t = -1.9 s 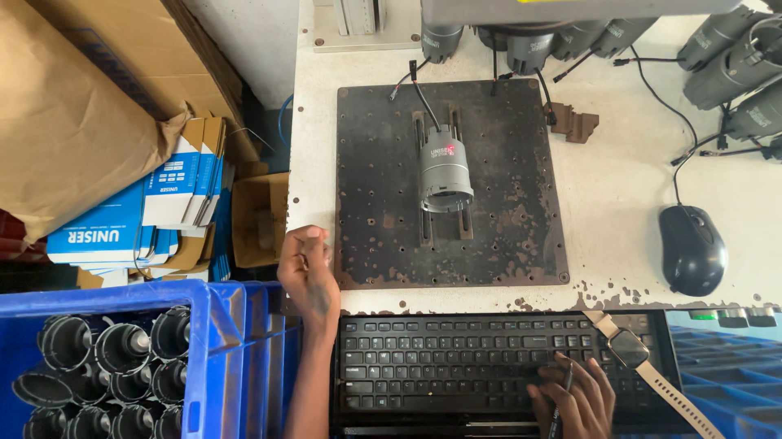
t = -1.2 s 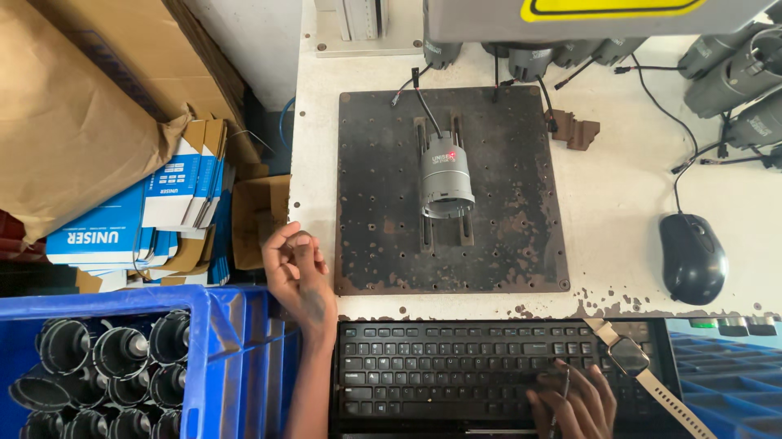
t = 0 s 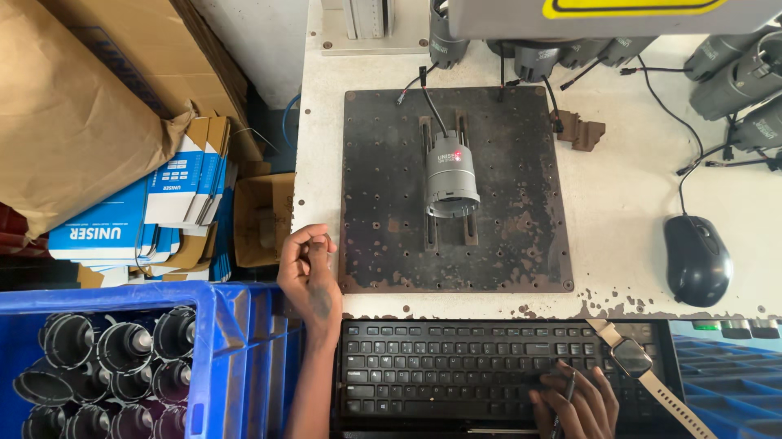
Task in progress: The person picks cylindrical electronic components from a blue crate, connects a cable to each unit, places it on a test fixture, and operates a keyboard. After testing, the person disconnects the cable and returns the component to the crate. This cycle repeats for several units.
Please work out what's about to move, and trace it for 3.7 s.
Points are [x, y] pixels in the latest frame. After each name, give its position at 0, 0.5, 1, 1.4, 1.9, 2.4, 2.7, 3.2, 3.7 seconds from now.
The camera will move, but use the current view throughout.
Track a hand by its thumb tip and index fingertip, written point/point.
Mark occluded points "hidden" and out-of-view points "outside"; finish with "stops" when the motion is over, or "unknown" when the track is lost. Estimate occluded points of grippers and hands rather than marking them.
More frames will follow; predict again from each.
grey cylindrical lamp housing with cable: [451, 177] [451, 177] [451, 177] [438, 267] [461, 423] [477, 416] [466, 382] [471, 379] [282, 404]
black marker pen: [565, 405] [565, 404] [474, 190] [484, 337] outside outside outside outside [371, 435]
left hand: [320, 240]/[326, 231] [321, 239]/[327, 230] [332, 234]/[331, 226] [398, 266]/[416, 226] [387, 434]/[461, 288] outside/[430, 272] outside/[408, 270] [473, 390]/[423, 259] [290, 405]/[236, 344]
right hand: [538, 391]/[547, 399] [538, 391]/[548, 397] [423, 201]/[487, 173] [420, 287]/[475, 292] [412, 438]/outside [419, 425]/outside [411, 426]/[513, 431] [413, 435]/outside outside/[329, 416]

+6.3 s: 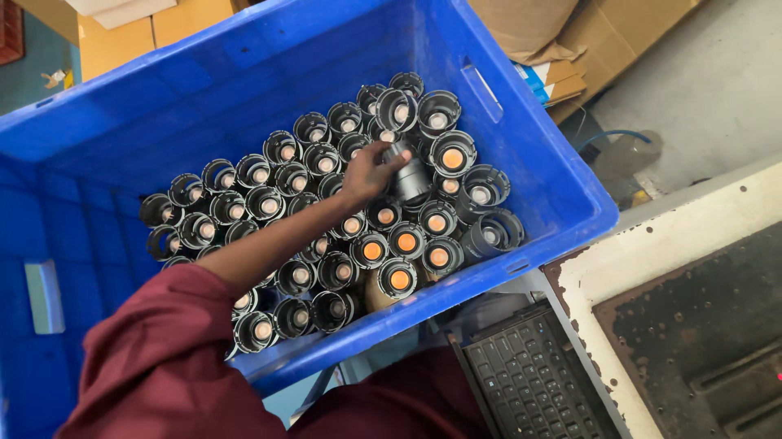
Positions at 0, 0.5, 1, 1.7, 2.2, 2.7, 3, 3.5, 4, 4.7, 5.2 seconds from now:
left hand: [410, 156]/[389, 148] [403, 156]/[392, 149] [397, 157]/[390, 124] outside/[625, 425] outside outside outside outside outside outside outside

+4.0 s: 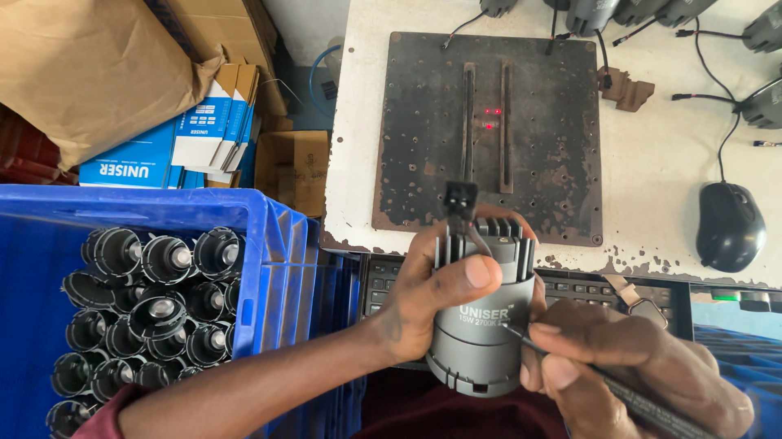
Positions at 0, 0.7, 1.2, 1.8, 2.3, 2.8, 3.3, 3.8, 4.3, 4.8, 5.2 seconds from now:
right hand: [559, 346]/[553, 331] [562, 343]/[552, 334] [564, 349]/[554, 337] [559, 349]/[545, 335] [566, 347]/[551, 340] [571, 352]/[555, 344] [569, 357]/[553, 343] [569, 357]/[554, 343] [565, 356]/[553, 346] [567, 360]/[552, 346] [572, 365]/[557, 351]

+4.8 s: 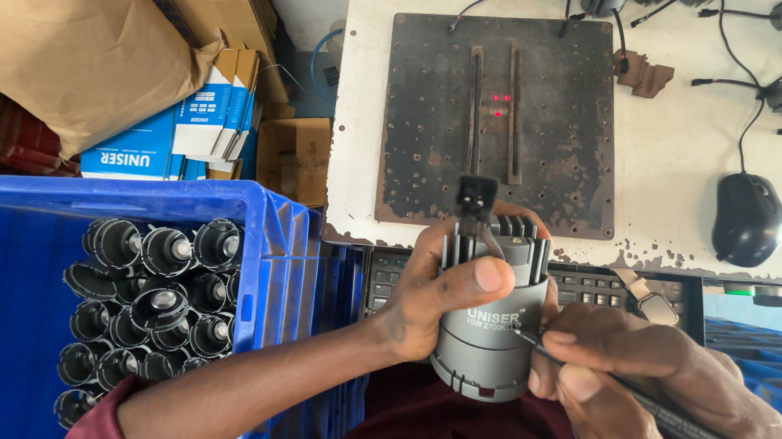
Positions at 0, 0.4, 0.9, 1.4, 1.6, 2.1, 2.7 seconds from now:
grey cylindrical lamp housing with cable: [490, 311] [490, 310] [483, 282] [533, 110] [497, 108] [496, 123] [496, 118]
black marker pen: [621, 390] [621, 389] [601, 344] [578, 152] [536, 137] [543, 188] [541, 188]
left hand: [494, 276]/[535, 247] [497, 273]/[537, 247] [468, 227]/[518, 214] [526, 161]/[468, 144] [482, 147]/[467, 125] [474, 156]/[466, 116] [470, 150]/[464, 113]
right hand: [578, 361]/[563, 346] [582, 366]/[567, 352] [542, 335]/[558, 281] [524, 137]/[561, 117] [491, 133]/[527, 112] [507, 161]/[532, 161] [511, 150]/[530, 161]

